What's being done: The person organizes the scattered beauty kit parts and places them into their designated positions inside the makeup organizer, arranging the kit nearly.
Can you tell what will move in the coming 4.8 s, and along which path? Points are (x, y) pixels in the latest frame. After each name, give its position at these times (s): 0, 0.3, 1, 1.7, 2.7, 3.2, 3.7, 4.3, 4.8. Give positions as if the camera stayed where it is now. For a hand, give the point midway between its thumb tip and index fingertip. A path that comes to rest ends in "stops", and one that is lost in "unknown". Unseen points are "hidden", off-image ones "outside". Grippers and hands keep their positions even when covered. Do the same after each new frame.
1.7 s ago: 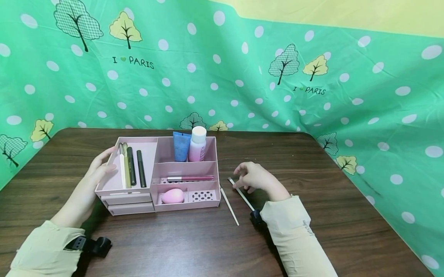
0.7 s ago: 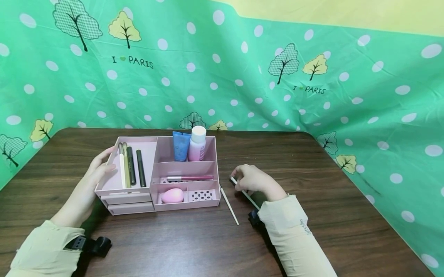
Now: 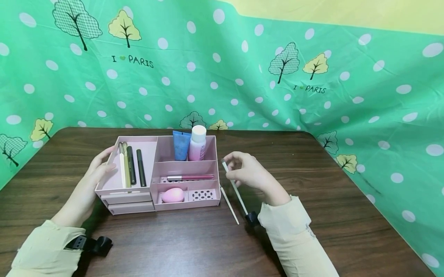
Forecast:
pale blue-white makeup brush: (235, 189) (226, 183) (211, 179) (186, 163) (149, 150) (145, 158) (144, 159) (148, 163) (149, 164)
right hand: (232, 170) (229, 161) (220, 156) (194, 138) (151, 124) (146, 137) (146, 142) (146, 143) (152, 149)

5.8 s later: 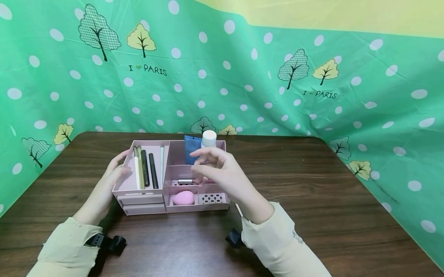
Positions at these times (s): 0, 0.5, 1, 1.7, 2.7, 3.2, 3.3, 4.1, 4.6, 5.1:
right hand: (198, 163) (212, 162) (227, 157) (237, 153) (242, 164) (240, 168) (239, 169) (237, 178) (236, 182) (235, 186)

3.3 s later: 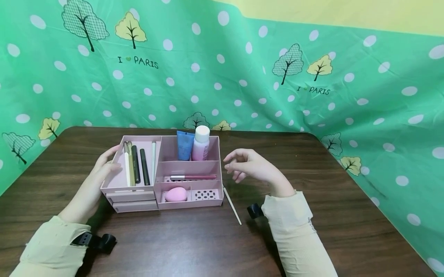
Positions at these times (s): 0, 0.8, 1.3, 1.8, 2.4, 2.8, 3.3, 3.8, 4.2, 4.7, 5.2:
beige makeup brush: (230, 202) (230, 202) (230, 202) (230, 202) (231, 201) (231, 201) (233, 194) (232, 189) (231, 188) (231, 184) (231, 179)
right hand: (232, 166) (230, 175) (229, 179) (228, 182) (230, 187) (231, 188) (233, 180) (232, 174) (230, 172) (231, 168) (234, 165)

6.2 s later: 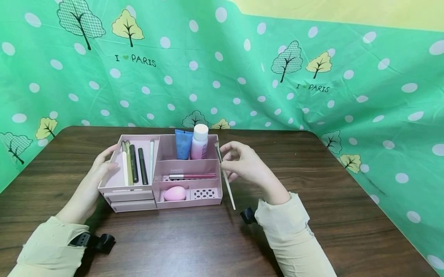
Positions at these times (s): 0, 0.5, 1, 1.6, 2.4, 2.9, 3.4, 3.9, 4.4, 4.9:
beige makeup brush: (225, 176) (223, 177) (220, 179) (218, 179) (214, 183) (217, 181) (217, 179) (210, 177) (199, 173) (185, 164)
right hand: (227, 159) (225, 159) (221, 161) (219, 162) (213, 168) (216, 165) (214, 164) (208, 161) (196, 155) (182, 144)

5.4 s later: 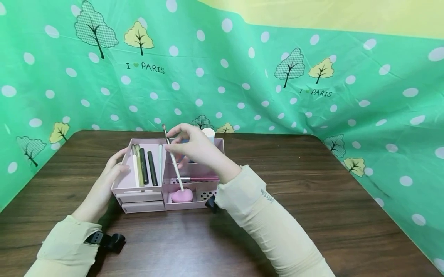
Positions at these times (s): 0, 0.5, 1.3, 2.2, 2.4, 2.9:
beige makeup brush: (173, 158) (158, 158) (154, 163) stops
right hand: (171, 142) (157, 144) (156, 148) (159, 142) (162, 141) (185, 143)

